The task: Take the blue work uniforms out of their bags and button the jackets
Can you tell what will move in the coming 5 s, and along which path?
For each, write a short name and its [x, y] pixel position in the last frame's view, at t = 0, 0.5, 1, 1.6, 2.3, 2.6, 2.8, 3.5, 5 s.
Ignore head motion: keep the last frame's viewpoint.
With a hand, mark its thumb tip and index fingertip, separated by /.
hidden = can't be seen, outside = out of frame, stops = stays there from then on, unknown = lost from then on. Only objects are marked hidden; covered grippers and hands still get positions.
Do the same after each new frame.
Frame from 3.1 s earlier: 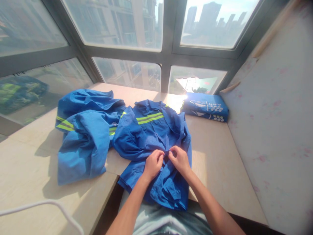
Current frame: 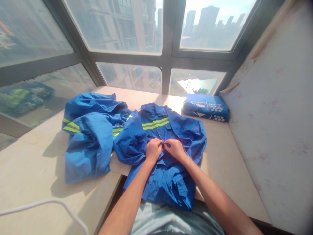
right hand: [166, 145]/[163, 144] [164, 146]/[162, 146] [165, 146]/[163, 144] [167, 145]/[165, 143] [166, 145]/[164, 143] [167, 144]/[166, 143] [167, 143]/[166, 144] [167, 144]/[164, 144] [184, 132]/[180, 134]

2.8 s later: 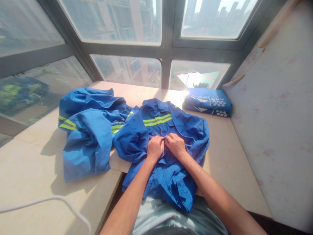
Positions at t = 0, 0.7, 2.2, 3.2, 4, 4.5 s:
left hand: [163, 141]/[164, 140] [162, 141]/[164, 141] [158, 144]/[162, 142] [161, 129]/[162, 124] [163, 132]/[164, 130] [161, 133]/[165, 132]
right hand: [167, 140]/[167, 141] [167, 141]/[165, 140] [184, 129]/[181, 130] [166, 127]/[163, 126] [168, 131]/[167, 131] [166, 133]/[165, 132]

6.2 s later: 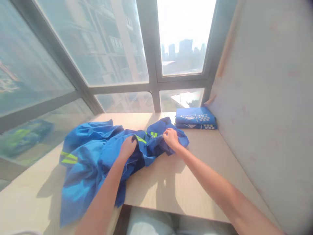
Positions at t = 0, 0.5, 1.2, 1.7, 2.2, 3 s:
blue work jacket with reflective stripes: [143, 148] [137, 155] [66, 106] [93, 146] [104, 147] [104, 147]
right hand: [164, 132]/[164, 134] [148, 164]/[145, 161] [180, 174]/[175, 175] [183, 169]/[179, 169] [192, 136]/[189, 136] [194, 114]/[195, 115]

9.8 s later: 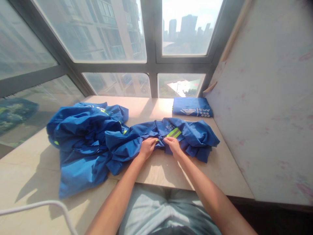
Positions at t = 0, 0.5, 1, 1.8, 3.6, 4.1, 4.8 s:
blue work jacket with reflective stripes: [164, 138] [164, 136] [159, 125] [161, 131] [128, 116] [82, 111] [87, 130]
left hand: [156, 142]/[159, 141] [132, 130]/[133, 129] [116, 100]/[114, 95] [155, 146]/[156, 148] [97, 106]/[96, 105] [77, 115]/[72, 117] [148, 143]/[149, 144]
right hand: [164, 138]/[164, 142] [185, 126]/[186, 127] [191, 97]/[189, 95] [162, 140]/[161, 143] [190, 149]/[188, 145] [188, 150]/[185, 147] [191, 143]/[187, 142]

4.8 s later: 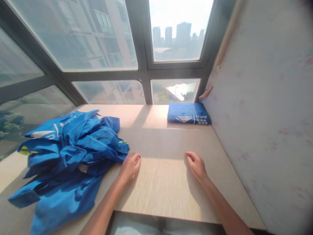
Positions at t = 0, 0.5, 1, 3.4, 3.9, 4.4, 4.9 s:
blue work jacket with reflective stripes: [188, 114] [188, 114] [187, 114] [179, 154] [162, 163] [160, 164] [160, 160]
left hand: [140, 158]/[141, 159] [159, 145]/[159, 138] [157, 145]/[157, 138] [127, 129]/[132, 128] [120, 159]/[126, 151] [152, 156]/[149, 153] [146, 134]/[143, 139]
right hand: [188, 157]/[184, 155] [190, 118]/[190, 115] [188, 112]/[188, 113] unknown

